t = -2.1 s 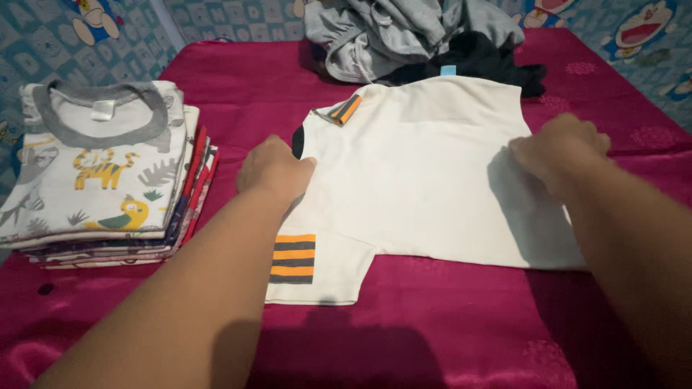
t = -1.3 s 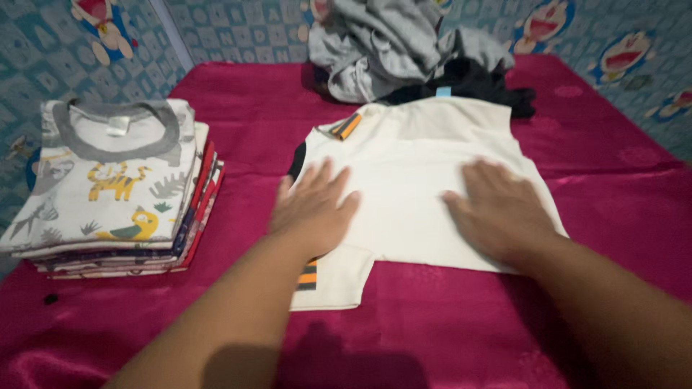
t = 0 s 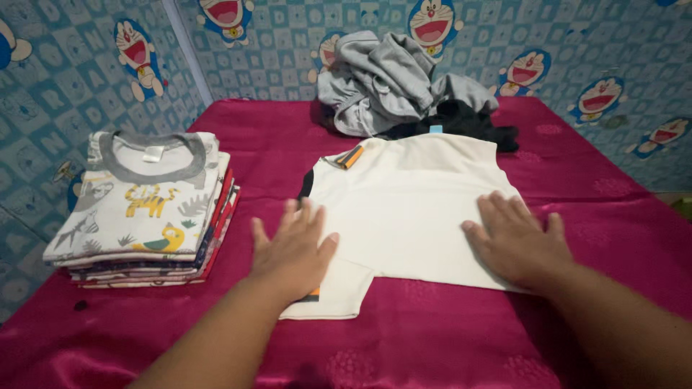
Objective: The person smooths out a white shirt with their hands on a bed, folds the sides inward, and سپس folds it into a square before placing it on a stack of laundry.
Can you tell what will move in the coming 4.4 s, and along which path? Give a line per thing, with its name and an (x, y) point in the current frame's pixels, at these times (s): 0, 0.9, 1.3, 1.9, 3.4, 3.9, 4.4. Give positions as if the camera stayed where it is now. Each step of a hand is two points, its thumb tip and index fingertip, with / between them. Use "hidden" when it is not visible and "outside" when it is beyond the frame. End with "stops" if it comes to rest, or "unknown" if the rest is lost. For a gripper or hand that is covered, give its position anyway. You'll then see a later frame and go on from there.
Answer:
white shirt with orange striped sleeves: (405, 216) (405, 206) (413, 213) (408, 209) (398, 207) (394, 225) (395, 210)
left hand: (337, 234)/(321, 202) (387, 238)/(368, 202) (333, 237)/(315, 209) (309, 235)/(293, 213) (272, 257)/(294, 234) (279, 277)/(290, 269) (288, 210)/(295, 225)
right hand: (464, 224)/(482, 196) (418, 238)/(437, 206) (472, 230)/(497, 205) (460, 237)/(474, 230) (510, 217)/(492, 209) (503, 240)/(504, 244) (486, 212)/(498, 219)

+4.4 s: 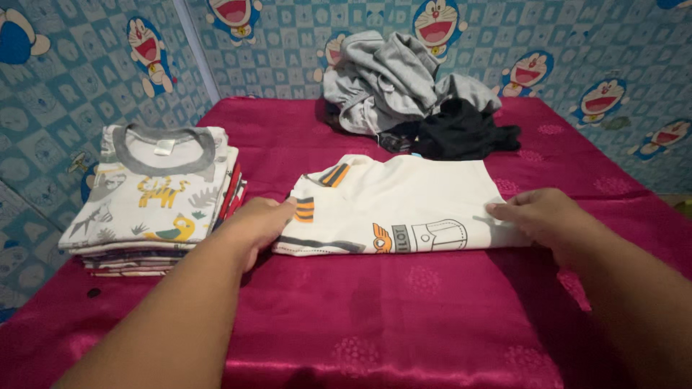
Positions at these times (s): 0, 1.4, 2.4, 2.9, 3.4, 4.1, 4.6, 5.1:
white shirt with orange striped sleeves: (400, 205) (398, 208) (402, 211) (400, 211) (399, 208) (406, 227) (413, 227) (414, 227)
left hand: (294, 204)/(301, 219) (324, 209)/(310, 189) (381, 234)/(358, 199) (314, 226)/(299, 201) (355, 239)/(334, 207) (323, 253)/(305, 249) (337, 182)/(317, 181) (338, 164)/(337, 150)
right hand: (491, 208)/(502, 215) (467, 213)/(487, 193) (425, 213)/(435, 180) (380, 232)/(389, 200) (387, 239)/(396, 198) (482, 255)/(477, 259) (428, 225)/(433, 195) (427, 226)/(433, 195)

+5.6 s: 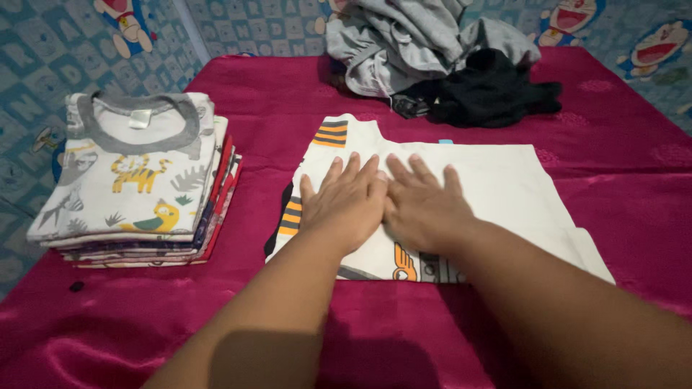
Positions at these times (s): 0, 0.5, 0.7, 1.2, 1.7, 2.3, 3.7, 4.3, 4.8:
white shirt with orange striped sleeves: (424, 207) (426, 207) (424, 205) (419, 205) (416, 204) (421, 208) (409, 203) stops
left hand: (379, 178)/(369, 156) (379, 181)/(364, 157) (388, 180)/(371, 156) (323, 161)/(308, 146) (363, 204)/(346, 163) (378, 236)/(326, 168) (377, 217)/(358, 177) (369, 214)/(350, 174) (393, 184)/(378, 157)
right hand: (383, 202)/(382, 170) (493, 165)/(519, 140) (420, 193)/(430, 161) (494, 179)/(513, 148) (435, 212)/(442, 172) (384, 234)/(364, 199) (414, 223)/(420, 183) (410, 227)/(413, 188) (423, 191)/(436, 158)

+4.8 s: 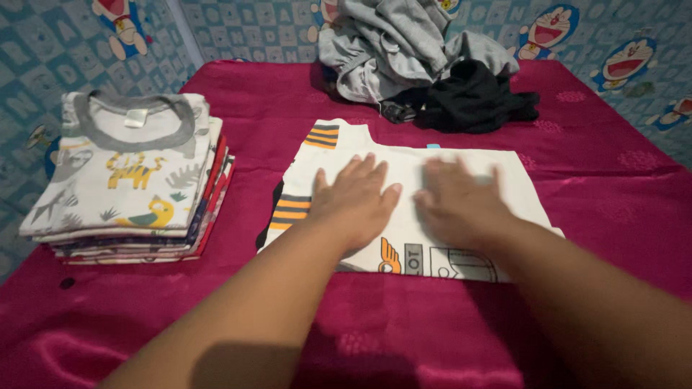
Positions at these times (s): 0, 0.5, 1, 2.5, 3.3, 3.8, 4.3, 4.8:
white shirt with orange striped sleeves: (409, 207) (417, 207) (418, 204) (411, 201) (419, 198) (413, 201) (411, 208) (414, 211)
left hand: (396, 185)/(380, 160) (368, 170)/(358, 151) (361, 164)/(343, 145) (395, 211)/(368, 172) (382, 229)/(367, 188) (296, 222)/(274, 199) (290, 240)/(279, 238) (392, 207)/(367, 176)
right hand: (423, 194)/(435, 164) (436, 178)/(442, 154) (461, 178)/(483, 149) (454, 213)/(469, 177) (420, 234)/(424, 190) (523, 210)/(569, 199) (528, 204)/(565, 200) (415, 217)/(425, 179)

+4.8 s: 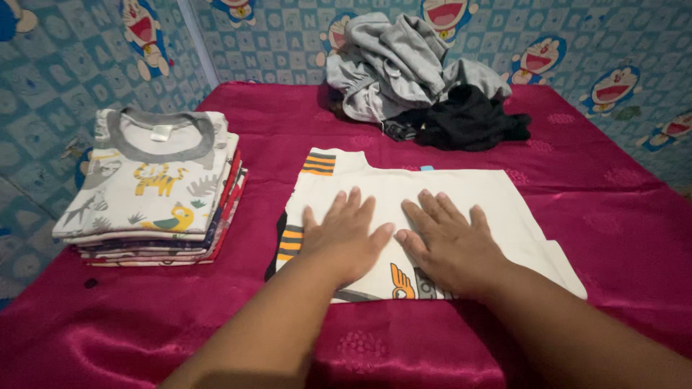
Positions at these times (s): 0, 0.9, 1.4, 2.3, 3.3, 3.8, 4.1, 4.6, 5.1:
white shirt with orange striped sleeves: (409, 229) (418, 240) (410, 242) (414, 236) (418, 240) (416, 243) (421, 239) (417, 237) (411, 237)
left hand: (388, 225)/(365, 197) (321, 226)/(297, 193) (318, 189)/(299, 186) (311, 183)/(321, 171) (296, 200)/(296, 207) (319, 185)/(304, 177) (401, 212)/(391, 188) (344, 204)/(323, 181) unknown
right hand: (409, 236)/(418, 200) (410, 251)/(416, 215) (494, 193)/(498, 173) (515, 200)/(511, 188) (518, 229)/(509, 221) (499, 220)/(498, 205) (406, 223)/(405, 193) (470, 210)/(492, 185) (412, 221)/(428, 191)

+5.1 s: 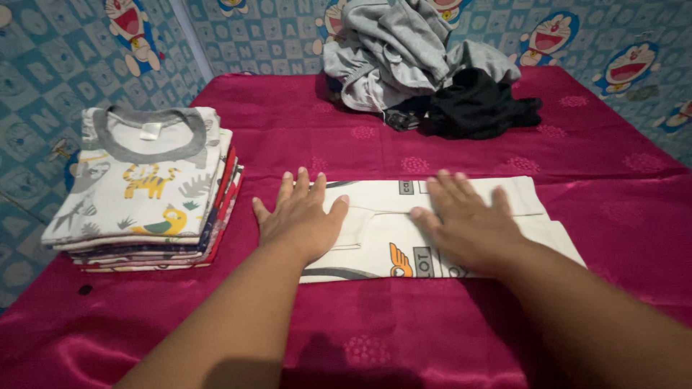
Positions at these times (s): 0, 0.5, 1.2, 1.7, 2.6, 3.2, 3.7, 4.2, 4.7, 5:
right hand: (418, 211)/(434, 178) (440, 193)/(466, 158) (455, 200)/(471, 172) (475, 208)/(489, 179) (473, 196)/(500, 169) (468, 209)/(485, 176) (397, 212)/(406, 179) (450, 203)/(471, 174) (425, 215)/(437, 182) (426, 214)/(438, 181)

